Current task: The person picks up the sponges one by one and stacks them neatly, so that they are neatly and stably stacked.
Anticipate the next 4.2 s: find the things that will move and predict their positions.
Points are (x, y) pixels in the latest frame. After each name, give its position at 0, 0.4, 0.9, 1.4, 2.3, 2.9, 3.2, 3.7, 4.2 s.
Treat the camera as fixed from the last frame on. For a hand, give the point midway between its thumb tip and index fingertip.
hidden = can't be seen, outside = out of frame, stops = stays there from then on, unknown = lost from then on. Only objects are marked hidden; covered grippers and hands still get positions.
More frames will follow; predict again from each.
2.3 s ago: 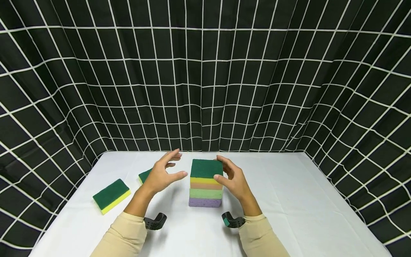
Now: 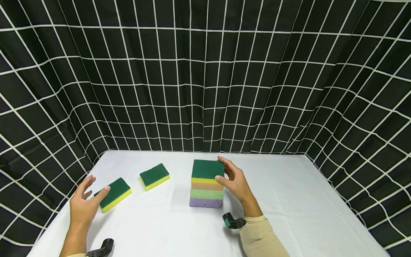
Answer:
green and yellow sponge: (114, 195) (114, 195) (113, 194) (113, 194) (111, 177) (123, 165) (134, 161) (155, 153) (178, 149)
left hand: (103, 182) (104, 188) (108, 194) (104, 197) (103, 181) (115, 168) (126, 164) (147, 155) (170, 150)

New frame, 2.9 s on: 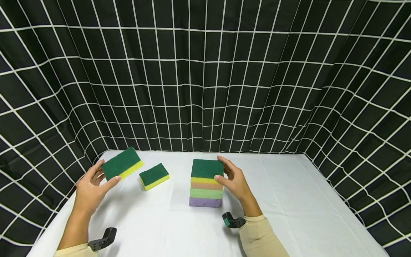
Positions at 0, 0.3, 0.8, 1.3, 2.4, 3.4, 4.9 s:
green and yellow sponge: (123, 165) (133, 161) (154, 153) (177, 149) (203, 159) (206, 164) (207, 164)
left hand: (114, 168) (125, 164) (146, 154) (169, 150) (196, 157) (201, 160) (201, 159)

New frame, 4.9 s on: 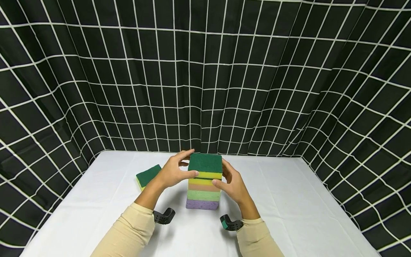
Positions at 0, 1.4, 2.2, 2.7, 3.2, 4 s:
left hand: (200, 161) (194, 157) (143, 145) (134, 157) (142, 169) (145, 178)

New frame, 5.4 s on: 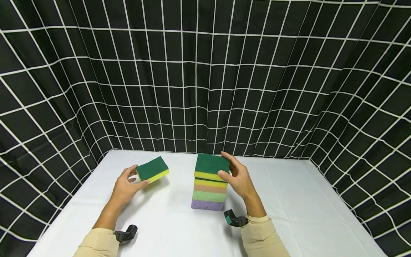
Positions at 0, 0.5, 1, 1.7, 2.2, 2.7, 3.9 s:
green and yellow sponge: (153, 171) (156, 161) (168, 153) (191, 152) (203, 153) (212, 156) (215, 159)
left hand: (146, 172) (147, 163) (157, 156) (178, 152) (191, 152) (200, 154) (204, 156)

